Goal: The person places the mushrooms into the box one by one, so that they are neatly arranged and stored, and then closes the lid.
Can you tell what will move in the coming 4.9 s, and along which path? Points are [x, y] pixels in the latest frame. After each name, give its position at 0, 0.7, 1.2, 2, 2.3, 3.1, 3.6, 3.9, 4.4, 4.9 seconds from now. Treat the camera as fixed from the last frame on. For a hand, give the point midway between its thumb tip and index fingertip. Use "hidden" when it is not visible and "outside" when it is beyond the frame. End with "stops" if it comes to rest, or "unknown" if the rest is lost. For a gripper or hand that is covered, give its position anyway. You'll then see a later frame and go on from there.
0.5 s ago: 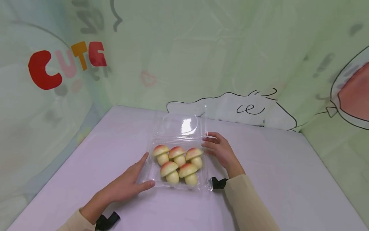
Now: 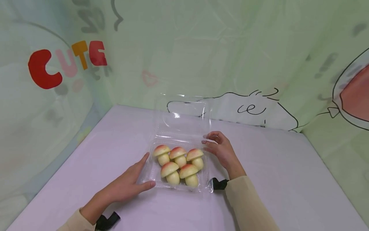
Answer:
clear plastic hinged box lid: [183, 117] [182, 120] [181, 136] [177, 157] [177, 161] stops
right hand: [215, 140] [219, 140] [217, 139] [217, 154] [217, 161] [218, 170] [218, 172] [218, 173] [218, 175] [217, 176]

